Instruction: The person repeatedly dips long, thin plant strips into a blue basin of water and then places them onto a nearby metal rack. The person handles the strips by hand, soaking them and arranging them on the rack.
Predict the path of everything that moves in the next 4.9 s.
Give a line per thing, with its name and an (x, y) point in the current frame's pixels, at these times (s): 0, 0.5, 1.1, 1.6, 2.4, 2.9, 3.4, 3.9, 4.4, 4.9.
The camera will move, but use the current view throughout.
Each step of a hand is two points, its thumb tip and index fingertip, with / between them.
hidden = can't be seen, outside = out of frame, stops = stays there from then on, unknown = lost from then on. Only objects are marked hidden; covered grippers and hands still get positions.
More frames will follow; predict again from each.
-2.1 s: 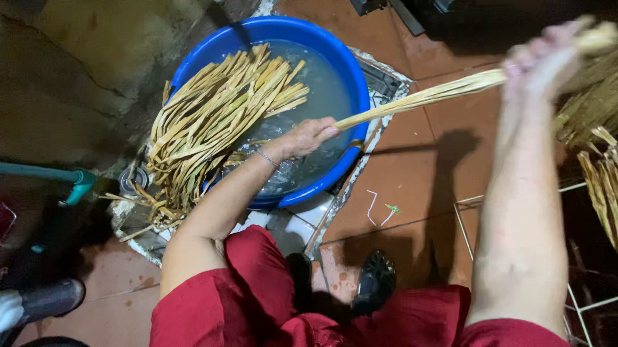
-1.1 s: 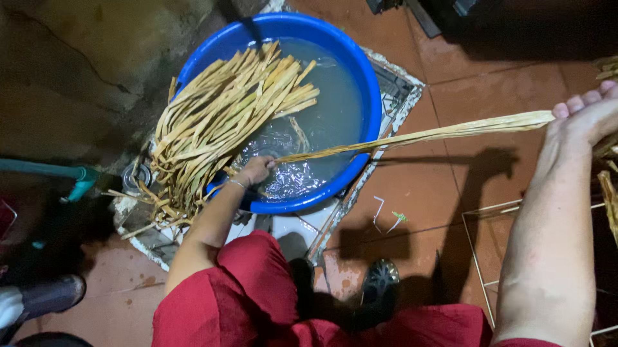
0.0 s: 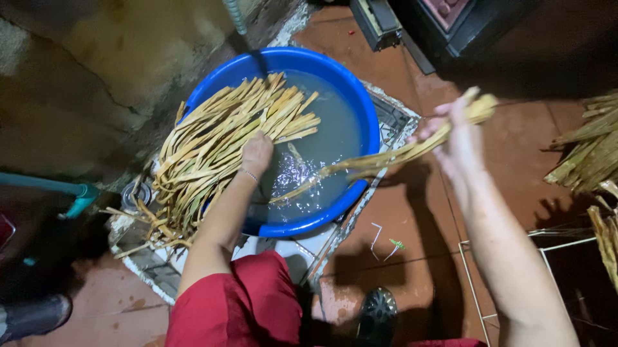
small bunch of tan plant strips: (406, 153) (387, 162) (380, 152) (407, 133) (464, 156) (436, 143) (383, 173) (384, 166) (382, 162) (385, 157)
left hand: (266, 146)/(266, 144) (305, 143)/(303, 144) (368, 127)/(372, 130) (366, 150)/(366, 163) (311, 182)/(306, 191) (276, 206)/(276, 202) (256, 155)/(255, 153) (323, 159)/(327, 152) (355, 165)/(358, 157) (368, 144)/(369, 148)
right hand: (461, 97)/(441, 109) (386, 124)/(379, 128) (376, 123)/(368, 121) (442, 89)/(436, 93) (591, 137)/(588, 134) (504, 98)/(498, 101) (389, 136)/(383, 141) (385, 131)/(376, 139) (365, 133)/(374, 134) (373, 130)/(373, 131)

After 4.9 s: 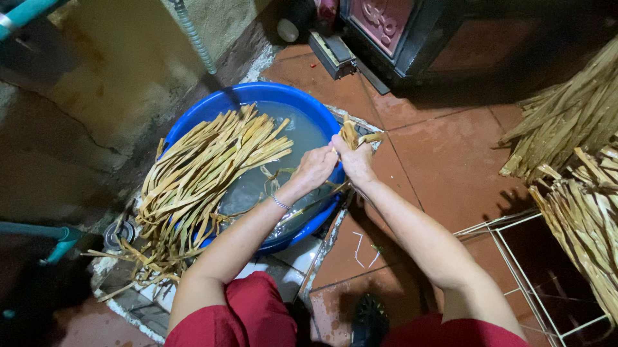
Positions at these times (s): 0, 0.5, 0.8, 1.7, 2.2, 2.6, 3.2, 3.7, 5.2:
small bunch of tan plant strips: (350, 159) (371, 138) (379, 141) (407, 166) (399, 156) (377, 161) (335, 181) (341, 173) (382, 139)
left hand: (332, 150)/(334, 154) (327, 166)/(324, 180) (312, 175)/(311, 187) (258, 206)/(255, 217) (242, 239)/(244, 235) (223, 175)/(218, 171) (282, 156)/(288, 154) (309, 177)/(310, 167) (298, 186)/(301, 192)
right hand: (335, 136)/(335, 138) (408, 93)/(415, 93) (428, 94)/(435, 95) (520, 129)/(517, 128) (463, 104)/(461, 106) (391, 110)/(390, 114) (325, 143)/(318, 154) (330, 138)/(328, 136) (421, 90)/(424, 93)

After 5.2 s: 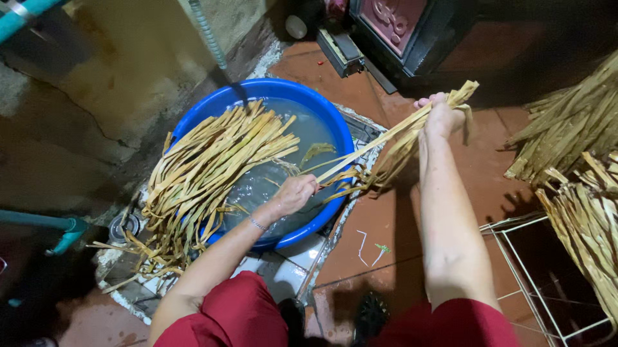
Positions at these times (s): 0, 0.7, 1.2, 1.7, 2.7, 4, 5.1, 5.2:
small bunch of tan plant strips: (398, 143) (428, 155) (378, 162) (359, 180) (350, 167) (434, 170) (359, 180) (360, 183)
left hand: (311, 185)/(313, 191) (293, 200)/(293, 199) (259, 210)/(260, 209) (262, 200)/(260, 199) (330, 144)/(337, 155) (312, 196)/(310, 209) (247, 167)/(245, 167) (254, 162)/(251, 161)
right hand: (440, 95)/(443, 98) (516, 109)/(516, 111) (391, 118)/(397, 114) (341, 151)/(345, 146) (336, 135)/(330, 137) (524, 124)/(522, 125) (351, 144)/(356, 146) (345, 152)/(350, 150)

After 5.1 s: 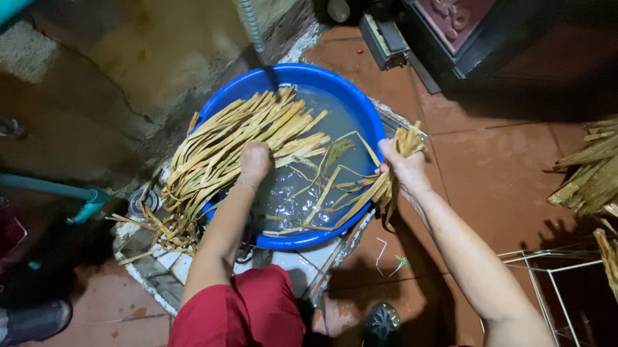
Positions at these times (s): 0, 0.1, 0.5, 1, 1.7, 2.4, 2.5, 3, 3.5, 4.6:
small bunch of tan plant strips: (386, 183) (386, 186) (374, 181) (383, 174) (395, 153) (434, 155) (446, 158) (449, 170) (461, 194) (480, 167)
left hand: (266, 152)/(264, 151) (274, 147)/(271, 146) (335, 165)/(338, 156) (368, 152)/(370, 147) (379, 145)/(379, 156) (366, 179)/(363, 193) (360, 186)/(356, 199) (344, 197)/(339, 212) (310, 205)/(303, 218) (272, 199)/(276, 193)
right hand: (384, 144)/(389, 147) (375, 151)/(380, 149) (379, 134)/(368, 140) (374, 136)/(371, 130) (397, 111)/(396, 118) (486, 102)/(499, 108) (510, 106)/(521, 112) (533, 124)/(548, 122) (607, 160)/(608, 161) outside/(615, 120)

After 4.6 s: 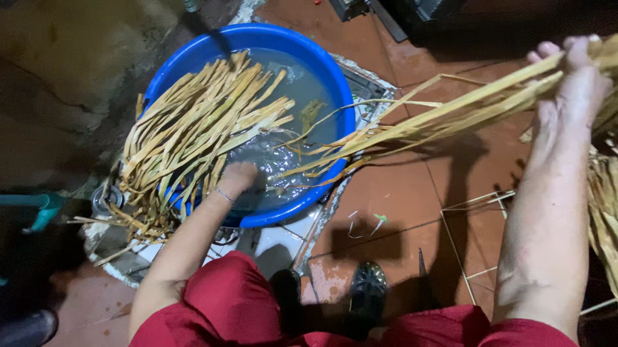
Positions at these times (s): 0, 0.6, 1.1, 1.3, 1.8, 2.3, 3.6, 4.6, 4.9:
small bunch of tan plant strips: (454, 114) (492, 54) (374, 46) (331, 117) (277, 177) (295, 166) (397, 111) (364, 77) (403, 127)
left hand: (254, 180)/(257, 173) (410, 153)/(412, 113) (248, 110)/(240, 88) (272, 161)/(261, 158) (272, 202)/(268, 199) (253, 188)/(256, 179) (438, 10)/(434, 1) outside outside

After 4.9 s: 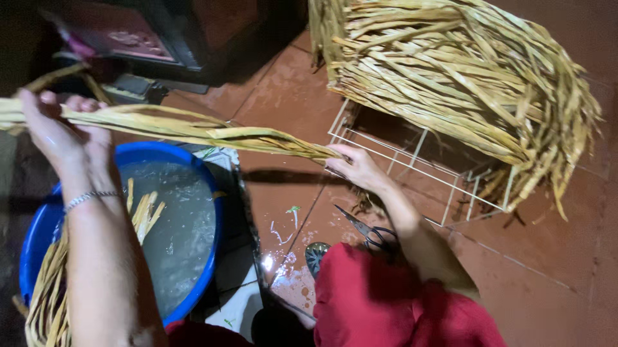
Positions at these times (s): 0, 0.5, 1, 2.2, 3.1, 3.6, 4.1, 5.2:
small bunch of tan plant strips: (208, 133) (402, 139) (418, 148) (345, 105) stops
large bundle of tan plant strips: (53, 280) (53, 280) (53, 280) (47, 274) (79, 282) (95, 281) (114, 280) (85, 276)
left hand: (20, 94)/(52, 105) (302, 107)/(308, 109) (318, 116)/(321, 117) (121, 247)/(56, 245) (36, 278)/(19, 287) (44, 277)/(24, 289) (132, 243)/(133, 242) (171, 192)/(176, 188)
right hand: (329, 163)/(325, 153) (550, 190)/(548, 182) (545, 202)/(548, 198) (373, 132)/(363, 128) (202, 245)/(197, 236) (201, 246)/(204, 243) (206, 248)/(210, 240) (187, 186)/(181, 190)

